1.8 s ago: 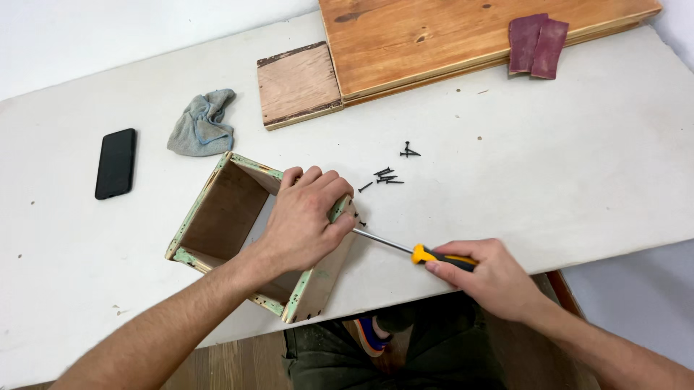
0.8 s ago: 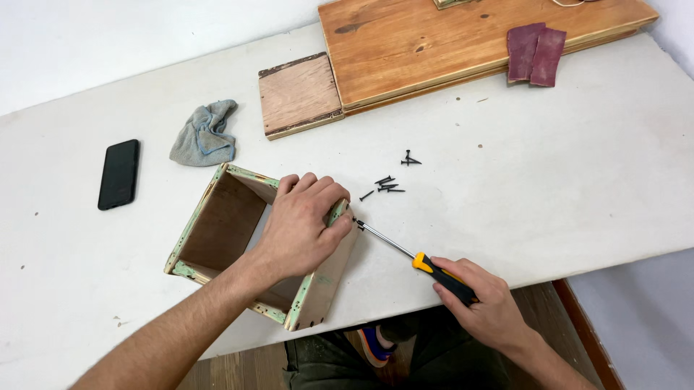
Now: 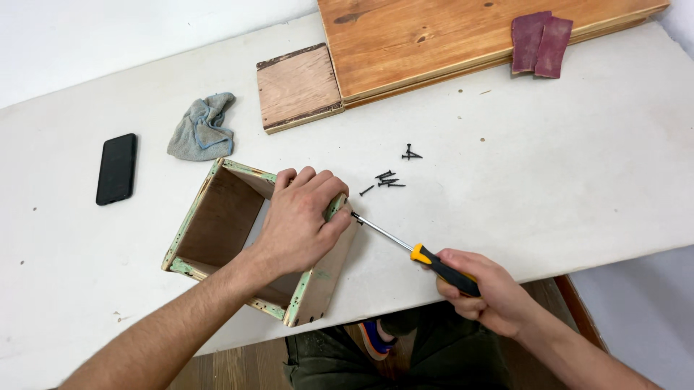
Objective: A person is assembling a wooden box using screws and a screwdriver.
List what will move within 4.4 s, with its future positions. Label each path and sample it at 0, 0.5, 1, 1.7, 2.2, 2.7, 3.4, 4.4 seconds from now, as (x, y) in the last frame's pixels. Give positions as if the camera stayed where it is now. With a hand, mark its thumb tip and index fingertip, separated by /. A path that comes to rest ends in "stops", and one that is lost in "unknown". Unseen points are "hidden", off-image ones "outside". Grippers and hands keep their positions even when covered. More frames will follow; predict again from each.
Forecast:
right hand: (445, 252)/(437, 271) (433, 255)/(431, 265) (443, 259)/(430, 238) (439, 264)/(431, 242) (434, 264)/(430, 273) (429, 268)/(430, 244) (427, 270)/(434, 249) (414, 253)/(427, 282)

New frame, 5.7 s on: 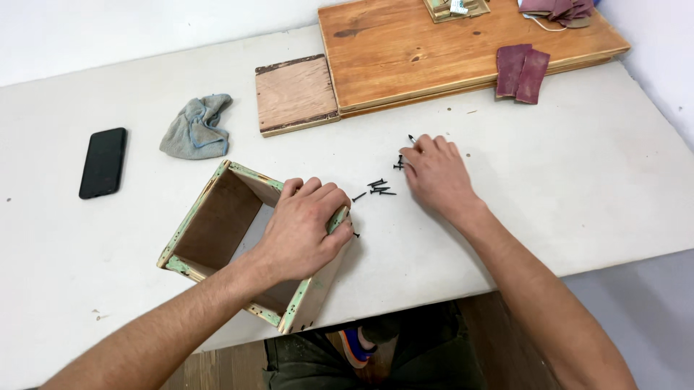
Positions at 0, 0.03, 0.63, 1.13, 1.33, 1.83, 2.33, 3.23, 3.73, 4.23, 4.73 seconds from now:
wooden box with green edges: (255, 245) (255, 244) (259, 242) (257, 244) (260, 245) (266, 250) (268, 247) stops
yellow and black screwdriver: hidden hidden (450, 180) (446, 181) (469, 186) (431, 271) (427, 273) (426, 274) (426, 273) (424, 271) (415, 271)
right hand: (407, 166)/(406, 158) (402, 164)/(401, 160) (396, 181)/(398, 179) (441, 208)/(454, 184) (477, 207)/(487, 194) (453, 297)/(446, 267) (448, 299)/(443, 271) (447, 300)/(442, 273) (446, 300)/(441, 272) (444, 297)/(439, 269) (438, 287)/(428, 271)

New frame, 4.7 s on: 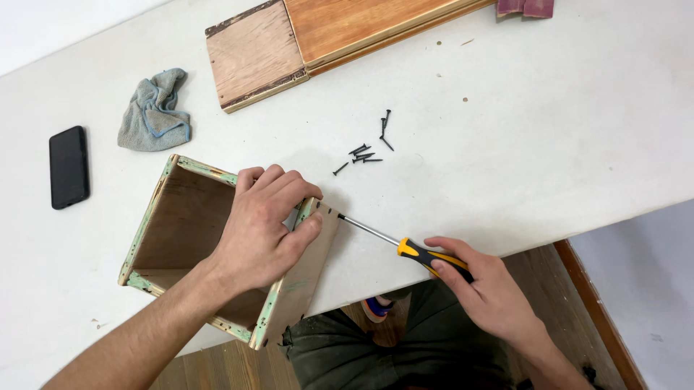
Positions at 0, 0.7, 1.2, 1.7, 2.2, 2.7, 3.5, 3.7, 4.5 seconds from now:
wooden box with green edges: (226, 250) (216, 263) (214, 265) (208, 267) (206, 272) (209, 272) (218, 261) (222, 252) (223, 249)
yellow and black screwdriver: (409, 248) (413, 242) (412, 236) (410, 255) (407, 265) (409, 269) (444, 225) (439, 179) (449, 137)
black screw: (340, 217) (335, 220) (332, 219) (329, 223) (328, 227) (335, 226) (333, 230) (333, 230) (340, 211)
left hand: (315, 212)/(319, 206) (310, 224)/(311, 216) (306, 222)/(309, 214) (306, 231)/(306, 221) (303, 237)/(305, 225) (306, 237)/(307, 228) (319, 227)/(318, 220) (320, 212)/(323, 201) (321, 208)/(322, 200)
right hand: (437, 263)/(425, 244) (447, 271)/(449, 247) (454, 255)/(457, 257) (454, 257)/(441, 284) (447, 267)/(425, 307) (437, 297)/(429, 289) (454, 261)/(443, 243) (446, 210)/(457, 189) (342, 220)/(341, 206)

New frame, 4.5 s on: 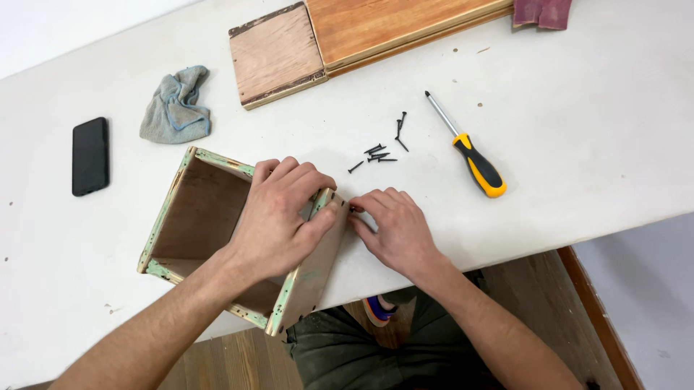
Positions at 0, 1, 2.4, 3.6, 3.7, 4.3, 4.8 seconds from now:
black screw: (352, 208) (354, 208) (354, 211) (384, 149) stops
right hand: (352, 219)/(352, 206) (360, 214)/(354, 210) (351, 220)/(354, 212) (410, 147)/(407, 136) (430, 131)/(423, 118) (372, 149)/(376, 149) (373, 152)/(377, 153)

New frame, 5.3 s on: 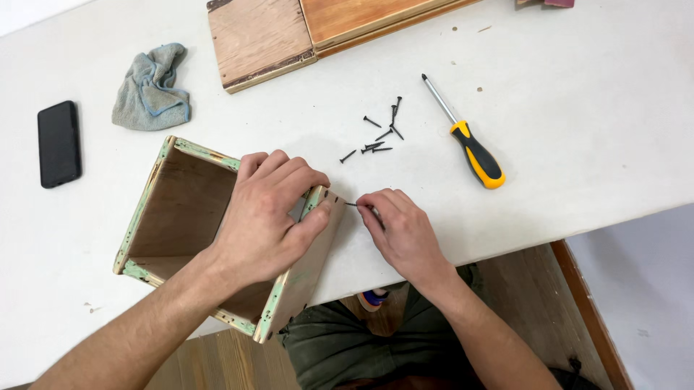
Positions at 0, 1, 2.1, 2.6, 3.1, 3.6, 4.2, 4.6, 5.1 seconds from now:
wooden box with green edges: (226, 236) (215, 243) (214, 242) (218, 236) (225, 235) (241, 217) (243, 211) (252, 213) (262, 199)
black screw: (352, 205) (343, 196) (341, 195) (339, 192) hidden hidden hidden hidden hidden
left hand: (326, 202)/(330, 193) (316, 199)/(318, 190) (320, 196)/(320, 187) (323, 175)/(306, 141) (113, 277)/(117, 240) (238, 284)/(203, 253) (207, 282)/(202, 241) (264, 274)/(225, 251) (279, 265)/(264, 255)
right hand: (361, 208)/(358, 204) (346, 202)/(343, 196) (348, 205)/(353, 212) (354, 200)/(349, 178) (343, 241)/(346, 193) (350, 195)/(342, 154) (411, 197)/(414, 164) (332, 276)/(340, 210) (348, 250)/(366, 234)

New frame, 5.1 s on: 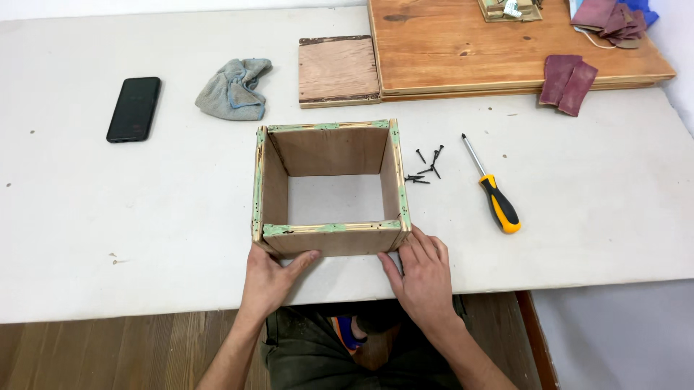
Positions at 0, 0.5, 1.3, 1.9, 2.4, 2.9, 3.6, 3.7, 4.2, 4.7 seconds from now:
wooden box with green edges: (331, 188) (339, 189) (342, 187) (348, 184) (350, 184) (360, 184) (318, 197) (328, 196) (364, 196) (367, 196)
yellow and black screwdriver: (489, 183) (494, 188) (480, 258) (482, 253) (487, 255) (514, 254) (503, 227) stops
left hand: (320, 254)/(304, 243) (406, 259)/(394, 208) (381, 233)/(404, 219) (383, 233)/(406, 223) (383, 232)/(407, 221) (400, 253)/(401, 192) (226, 194)/(246, 170) (233, 198)/(247, 168) (264, 185)/(261, 151) (268, 181)/(271, 151)
right hand: (381, 256)/(397, 247) (505, 218)/(514, 201) (507, 278)/(490, 256) (503, 268)/(482, 250) (502, 245)/(519, 265) (520, 267)/(511, 252) (399, 260)/(409, 198) (378, 259)/(388, 218) (412, 247)/(431, 199) (416, 241)/(428, 202)

